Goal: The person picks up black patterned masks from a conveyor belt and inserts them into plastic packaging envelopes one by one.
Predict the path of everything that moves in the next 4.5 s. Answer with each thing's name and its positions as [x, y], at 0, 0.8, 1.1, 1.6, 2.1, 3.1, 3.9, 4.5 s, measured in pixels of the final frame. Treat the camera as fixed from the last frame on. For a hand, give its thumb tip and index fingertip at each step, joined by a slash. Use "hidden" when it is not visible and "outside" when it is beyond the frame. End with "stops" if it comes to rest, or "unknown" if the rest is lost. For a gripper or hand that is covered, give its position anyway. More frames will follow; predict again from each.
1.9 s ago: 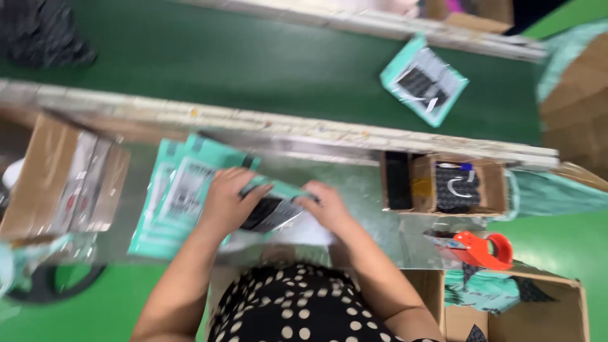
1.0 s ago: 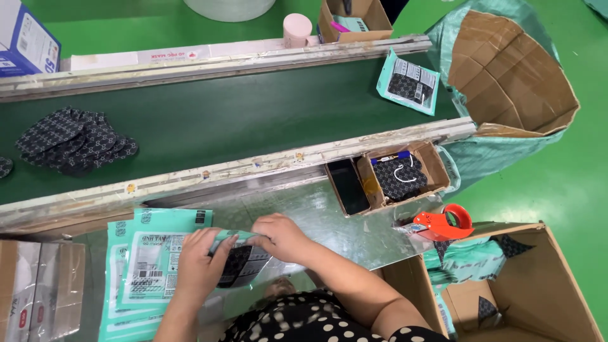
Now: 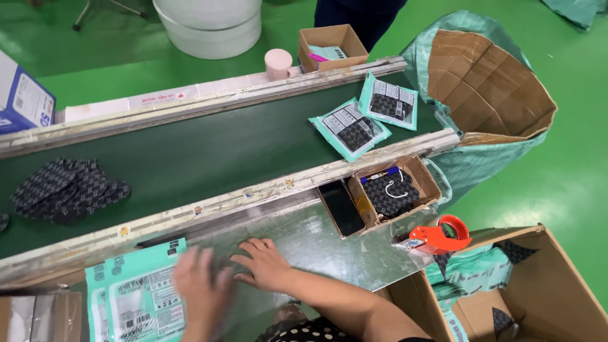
left hand: [227, 273]/[208, 252] [268, 267]/[262, 248] stops

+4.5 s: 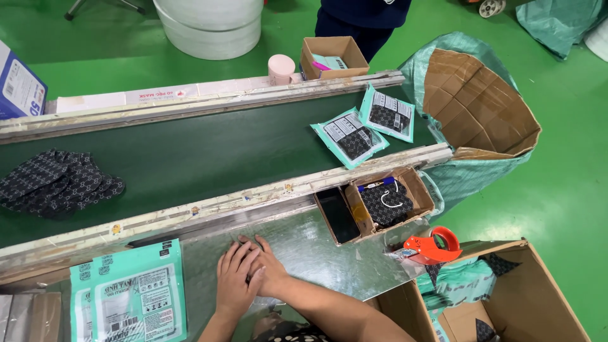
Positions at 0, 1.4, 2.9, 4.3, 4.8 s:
stack of black patterned masks: [59, 181] [174, 157] [264, 265] [233, 283] [215, 308]
teal plastic mask pouch: [138, 296] [138, 296] [152, 299] [188, 309] [217, 301]
left hand: [262, 270]/[256, 251] [170, 178]/[173, 156] [155, 267]/[145, 266] [214, 273]/[213, 271] [205, 267]/[201, 266]
right hand: [239, 279]/[229, 256] [235, 280]/[230, 255] [261, 275]/[248, 259] [242, 304]/[235, 292] [245, 294]/[236, 284]

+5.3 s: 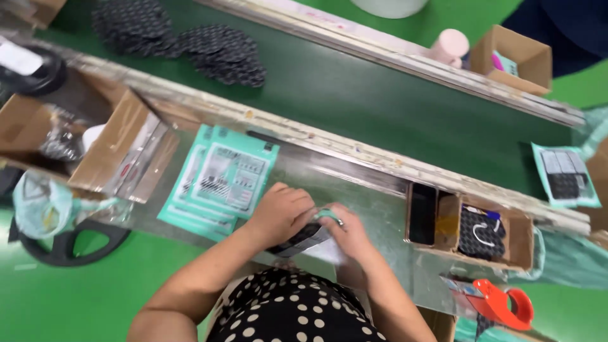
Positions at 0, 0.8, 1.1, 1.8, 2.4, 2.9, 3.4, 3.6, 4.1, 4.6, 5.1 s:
stack of black patterned masks: [297, 237] [481, 175] [532, 119] hidden hidden hidden hidden hidden hidden hidden hidden
teal plastic mask pouch: [302, 235] [471, 165] [536, 113] hidden hidden hidden hidden hidden hidden hidden hidden
stack of black patterned masks: [223, 54] [223, 54] [222, 45] [335, 209] [334, 225] [336, 222] [346, 217] [342, 216] [352, 205] [337, 223] [321, 253]
teal plastic mask pouch: [235, 172] [235, 172] [235, 172] [235, 172] [235, 172] [235, 172] [245, 173] [253, 172] [301, 185] [315, 207] [313, 235]
left hand: [311, 215]/[310, 211] [249, 90]/[232, 65] [260, 86]/[238, 50] [313, 221]/[327, 182] [316, 233]/[327, 196] [277, 183]/[281, 171] [256, 156]/[249, 152] [259, 160]/[253, 153] [304, 221]/[313, 217] [312, 201]/[310, 201] [322, 212]/[322, 213]
right hand: [324, 220]/[324, 217] [387, 210]/[396, 197] [339, 219]/[344, 203] [335, 232]/[344, 204] [325, 249]/[346, 212] [334, 234]/[331, 221] [337, 224]/[339, 205] [341, 221]/[347, 203] [330, 216]/[330, 207] [311, 232]/[309, 217] [302, 240]/[300, 229]

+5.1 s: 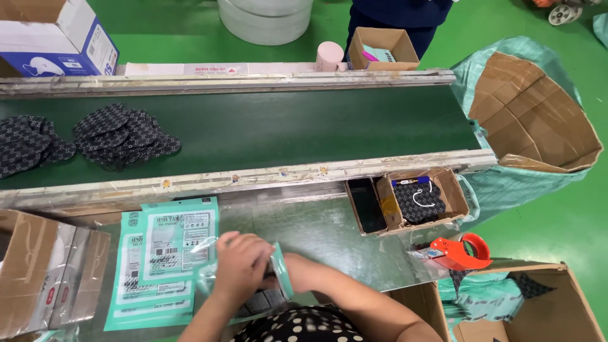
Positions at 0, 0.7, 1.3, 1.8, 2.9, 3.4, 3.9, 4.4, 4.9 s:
stack of black patterned masks: [261, 294] [252, 292] [262, 286] [254, 280] [439, 117] stops
teal plastic mask pouch: [245, 282] [257, 281] [264, 280] [259, 274] [428, 113] stops
left hand: [265, 250]/[266, 250] [260, 262]/[257, 253] [257, 262]/[253, 257] [246, 257]/[242, 252] [248, 252]/[234, 226] [269, 253]/[262, 231] [270, 256]/[262, 238] [265, 255]/[258, 238] [255, 236]/[247, 219]
right hand: [264, 284]/[259, 274] [277, 274]/[270, 264] [275, 265]/[280, 258] [282, 260]/[292, 256] [461, 187]/[487, 179] unknown

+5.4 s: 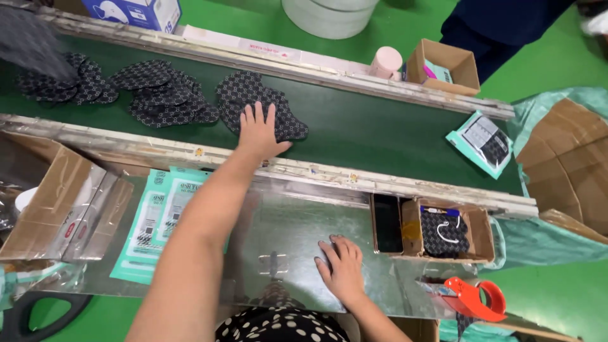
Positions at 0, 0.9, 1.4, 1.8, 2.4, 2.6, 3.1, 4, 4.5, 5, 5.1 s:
stack of black patterned masks: [258, 106] [306, 238] [292, 248] [312, 247] [317, 238] [322, 230] [305, 259] [273, 268] [284, 281] [269, 266] [281, 246]
teal plastic mask pouch: [185, 209] [185, 209] [185, 209] [191, 216] [227, 212] [266, 219] [282, 274] [291, 270] [298, 277] [279, 261] [291, 247]
left hand: [288, 139]/[270, 99] [286, 252]/[292, 210] [281, 245]/[284, 215] [229, 207]/[232, 196] [247, 214]/[247, 205] [265, 251]/[274, 240] [268, 250]/[264, 230] [258, 234]/[259, 233] [283, 254]/[281, 247] [279, 247]/[280, 238] [278, 219]/[278, 201]
right hand: [317, 261]/[322, 243] [301, 256]/[306, 234] [287, 265]/[306, 230] [304, 263]/[305, 242] [313, 260]/[313, 246] [310, 247]/[310, 236] [283, 274]/[282, 256] [278, 280]/[275, 260] [292, 266]/[295, 243] [301, 258]/[302, 254] [324, 241]/[322, 241]

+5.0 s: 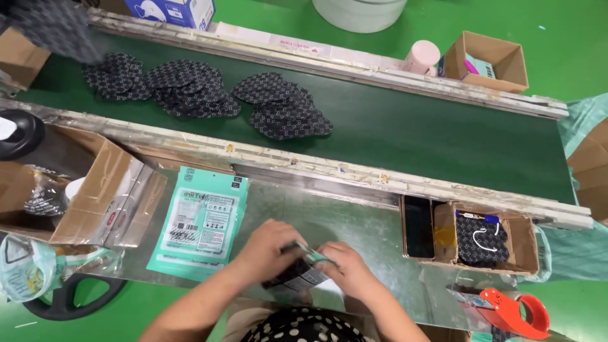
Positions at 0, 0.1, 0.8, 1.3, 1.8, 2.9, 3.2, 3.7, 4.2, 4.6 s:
stack of black patterned masks: [290, 272] [303, 252] [462, 161] stops
teal plastic mask pouch: [299, 269] [312, 253] [463, 155] stops
stack of black patterned masks: [282, 106] [282, 106] [339, 219] [313, 221] [304, 250] [326, 247] [316, 233] [319, 229] [286, 252] [293, 263]
teal plastic mask pouch: [201, 219] [201, 219] [201, 219] [201, 219] [201, 219] [212, 218] [239, 204] [276, 239] [277, 242] [295, 260]
left hand: [301, 252]/[302, 244] [300, 224]/[301, 206] [313, 216]/[340, 209] [296, 245]/[305, 203] [284, 245]/[292, 227] [220, 194]/[209, 191] [259, 221]/[264, 213] [288, 218]/[285, 207] [296, 212]/[292, 216] [308, 236]/[304, 233]
right hand: [324, 264]/[324, 261] [348, 248]/[346, 248] [348, 223]/[357, 200] [311, 259]/[329, 218] [304, 252]/[311, 230] [330, 241]/[335, 233] [314, 249]/[316, 236] [306, 247]/[308, 237] [303, 263]/[301, 249] [313, 242]/[313, 236]

